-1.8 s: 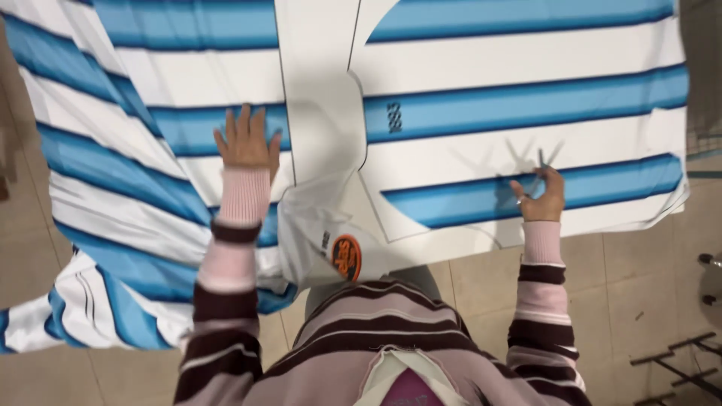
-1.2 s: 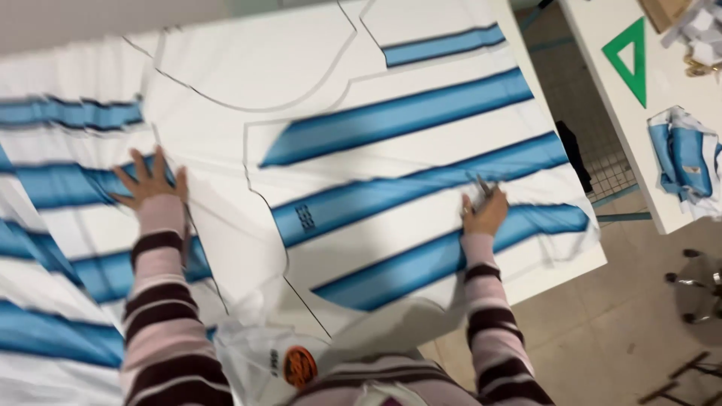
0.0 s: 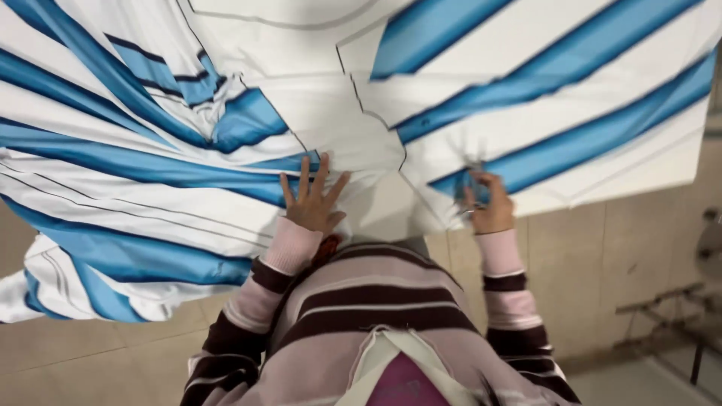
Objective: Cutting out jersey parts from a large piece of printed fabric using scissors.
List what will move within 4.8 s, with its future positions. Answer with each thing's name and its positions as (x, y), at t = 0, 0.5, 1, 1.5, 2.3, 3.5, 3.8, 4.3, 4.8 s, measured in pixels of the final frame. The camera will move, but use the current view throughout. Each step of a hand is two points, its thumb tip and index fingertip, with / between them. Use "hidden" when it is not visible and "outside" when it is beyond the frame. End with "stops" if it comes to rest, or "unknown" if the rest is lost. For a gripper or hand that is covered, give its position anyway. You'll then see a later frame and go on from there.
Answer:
metal scissors: (472, 184) (466, 206) (459, 170) (421, 218) (386, 255) (374, 217) (374, 218) (378, 219) (383, 208)
blue and white striped jersey fabric: (327, 118) (311, 129) (320, 97) (307, 116) (308, 153) (301, 138) stops
left hand: (344, 218)/(348, 176) (335, 104)/(339, 69) outside (334, 185)/(337, 140) (340, 227)/(350, 205) (331, 213)/(337, 204) stops
right hand: (473, 189)/(484, 175) (461, 217)/(477, 207) (438, 179)/(467, 168) (403, 226)/(428, 212) (377, 261)/(381, 256) (355, 225)/(360, 232) (355, 227)/(362, 234) (361, 231)/(373, 240) (368, 221)/(374, 232)

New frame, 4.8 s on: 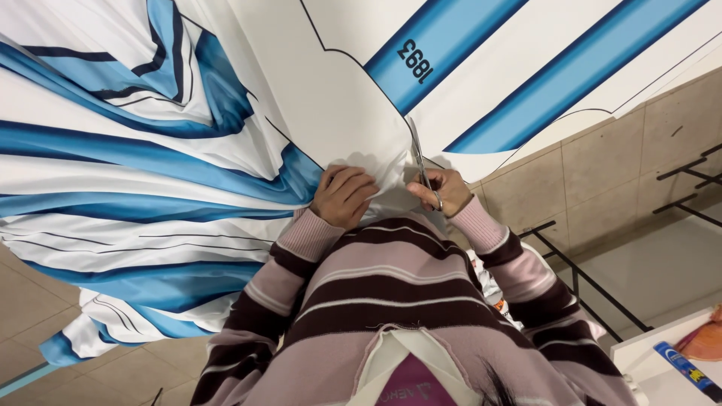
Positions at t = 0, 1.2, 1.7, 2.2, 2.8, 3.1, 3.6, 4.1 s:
metal scissors: (422, 167) (433, 160) (430, 151) (430, 146) (429, 143) (424, 135) (423, 132) (417, 124)
right hand: (409, 187)/(417, 195) (425, 186)/(437, 187) (423, 174)/(433, 176) (425, 171)/(435, 172) (425, 170)/(436, 172) (413, 160)/(426, 161) (416, 160)/(431, 162) (411, 153)/(424, 155)

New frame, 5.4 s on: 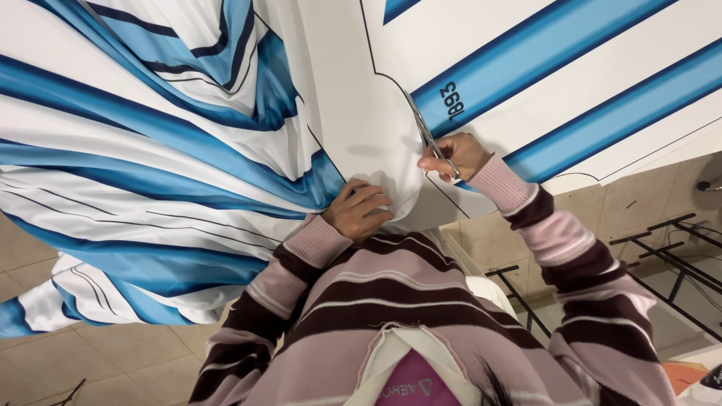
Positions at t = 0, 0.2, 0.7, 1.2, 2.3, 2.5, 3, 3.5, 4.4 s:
metal scissors: (431, 141) (431, 141) (434, 139) (427, 126) (522, 113) (657, 29) outside (635, 146) (446, 176)
blue and white striped jersey fabric: (341, 118) (341, 118) (340, 120) (338, 116) (336, 123) (343, 118) (385, 115) (396, 156) (371, 133)
left hand: (382, 217)/(386, 214) (381, 216)/(386, 213) (381, 214)/(385, 213) (381, 216)/(384, 212) (377, 225)/(386, 213) (395, 234)/(397, 206) (390, 233)/(384, 211) (408, 215)/(402, 194) (397, 204)/(397, 195)
right hand: (420, 165)/(430, 170) (419, 163)/(428, 168) (425, 163)/(437, 166) (417, 150)/(423, 154) (502, 137)/(507, 114) (620, 56)/(671, 14) (674, 64)/outside (614, 143)/(636, 121) (439, 186)/(444, 192)

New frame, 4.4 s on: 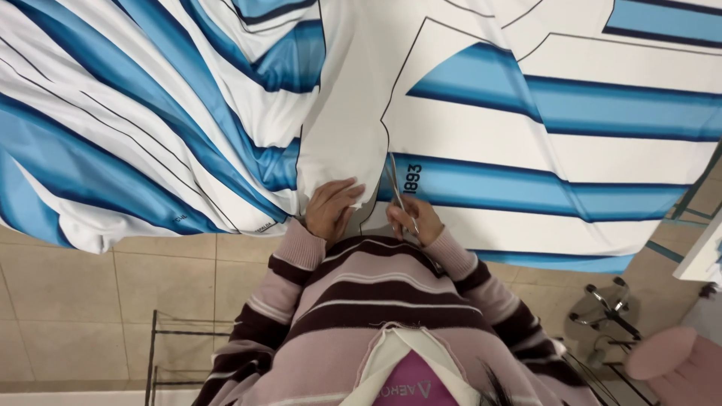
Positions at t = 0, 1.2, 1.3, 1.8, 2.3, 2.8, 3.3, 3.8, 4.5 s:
metal scissors: (399, 201) (400, 164) (399, 165) (397, 162) (398, 163) (401, 161) (399, 152) (397, 147) (485, 176)
left hand: (351, 204)/(355, 193) (350, 172)/(336, 140) (353, 176)/(334, 135) (349, 182)/(320, 132) (345, 183)/(316, 132) (341, 184)/(314, 131) (341, 183)/(313, 131) (342, 183)/(313, 130) (340, 205)/(343, 170)
right hand: (391, 206)/(392, 215) (387, 181)/(396, 185) (387, 180)/(395, 185) (386, 181)/(397, 184) (387, 185)/(401, 187) (392, 187)/(408, 186) (396, 178)/(410, 179) (394, 174)/(413, 176) (458, 191)/(470, 173)

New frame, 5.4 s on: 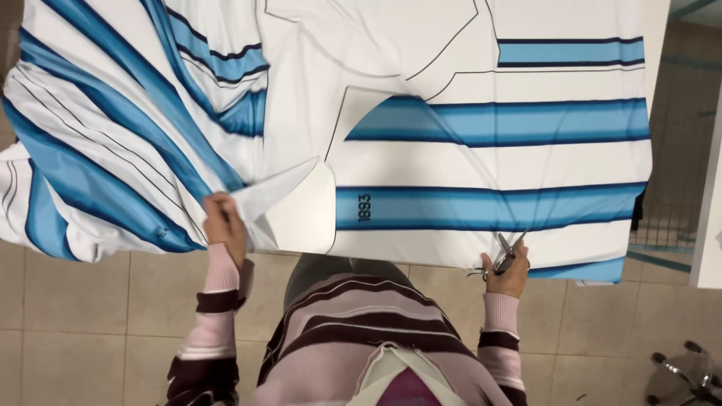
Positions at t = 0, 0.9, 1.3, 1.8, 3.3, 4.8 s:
metal scissors: (504, 255) (315, 231) (305, 227) (307, 216) (311, 200) (314, 185)
blue and white striped jersey fabric: (322, 135) (269, 114) (271, 121) (269, 125) (265, 121) (264, 117)
left hand: (241, 206)/(237, 203) (271, 173)/(277, 132) (267, 178)/(271, 134) stops
right hand: (483, 257)/(520, 244) (297, 246)/(304, 238) (290, 229)/(294, 235) (290, 216)/(295, 224) (293, 205)/(295, 216) (296, 189)/(300, 205)

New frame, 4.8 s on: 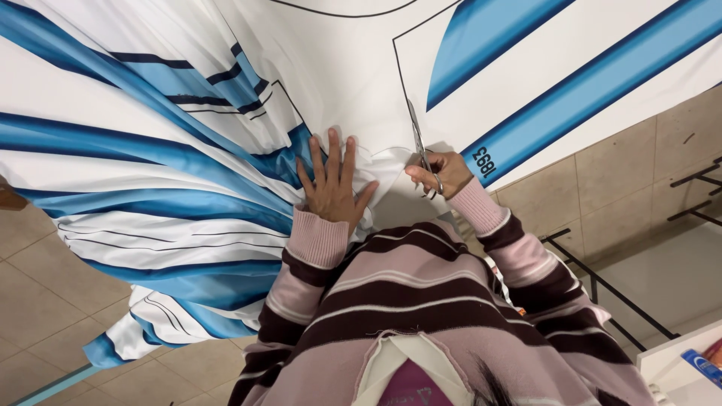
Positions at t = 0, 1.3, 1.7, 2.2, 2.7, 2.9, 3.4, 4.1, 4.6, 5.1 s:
metal scissors: (421, 151) (418, 136) (417, 134) (414, 117) (417, 120) (418, 121) (412, 101) (412, 103) (407, 85) (406, 86)
blue and white striped jersey fabric: (325, 115) (320, 114) (319, 114) (319, 111) (317, 111) (316, 111) (315, 109) (314, 109) (313, 107) (315, 103)
right hand: (408, 171)/(415, 180) (403, 154)/(411, 164) (403, 154)/(414, 165) (401, 134)/(407, 147) (401, 139)/(411, 150) (401, 141)/(412, 148) (395, 120)/(405, 132) (395, 122)/(410, 134) (387, 100)/(398, 115) (389, 106)/(399, 117)

